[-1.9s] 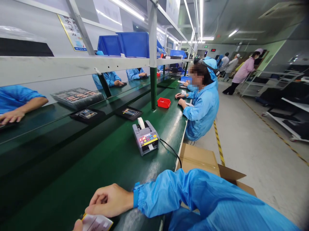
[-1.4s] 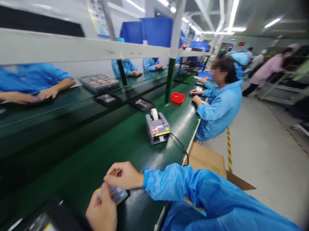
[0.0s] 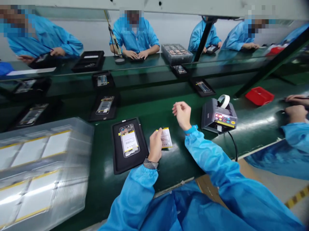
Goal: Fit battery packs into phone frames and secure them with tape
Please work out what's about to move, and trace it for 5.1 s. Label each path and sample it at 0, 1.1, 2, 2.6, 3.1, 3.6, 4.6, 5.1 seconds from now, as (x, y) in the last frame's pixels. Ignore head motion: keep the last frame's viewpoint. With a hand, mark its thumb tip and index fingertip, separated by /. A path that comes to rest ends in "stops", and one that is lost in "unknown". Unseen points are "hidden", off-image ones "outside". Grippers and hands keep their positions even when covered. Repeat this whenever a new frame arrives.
white battery pack with yellow edges: (165, 138) (174, 143) (158, 129) (151, 130) (155, 128) (157, 127) (162, 137) (164, 137)
open phone frame: (203, 87) (203, 87) (178, 83) (157, 124) (153, 127) (154, 125) (157, 135) (160, 135)
left hand: (163, 127)/(162, 134) (170, 133)/(171, 139) (159, 128)/(158, 125) (153, 129)/(147, 124) (156, 128)/(149, 124) (155, 128)/(149, 124) (161, 126)/(161, 129) (162, 128)/(162, 130)

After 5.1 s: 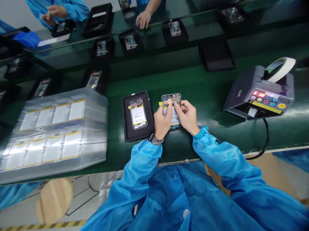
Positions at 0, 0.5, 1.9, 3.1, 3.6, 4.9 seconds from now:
small piece of tape: (252, 112) (252, 112) (252, 112) (253, 113) (250, 117) (182, 124)
left hand: (171, 105)/(171, 106) (173, 106)/(171, 107) (174, 106)/(172, 109) (177, 108)/(177, 107) (179, 111)/(178, 107) (179, 111)/(177, 106)
right hand: (174, 104)/(176, 107) (174, 105)/(174, 105) (174, 106)/(176, 107) (255, 113)/(254, 118) (250, 116)/(250, 119) (182, 123)/(186, 126)

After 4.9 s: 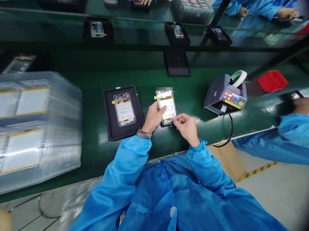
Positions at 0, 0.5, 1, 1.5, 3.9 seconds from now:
white battery pack with yellow edges: (168, 108) (167, 108) (167, 109) (162, 108) (151, 41)
open phone frame: (167, 107) (167, 107) (166, 108) (162, 107) (151, 40)
left hand: (170, 106)/(167, 102) (169, 106)/(167, 101) (170, 105)/(168, 101) (168, 104)/(166, 100) (151, 106)/(151, 105)
right hand: (172, 118)/(175, 121) (171, 118)/(178, 117) (169, 116)/(174, 117) (168, 113)/(172, 115) (161, 102)/(159, 101)

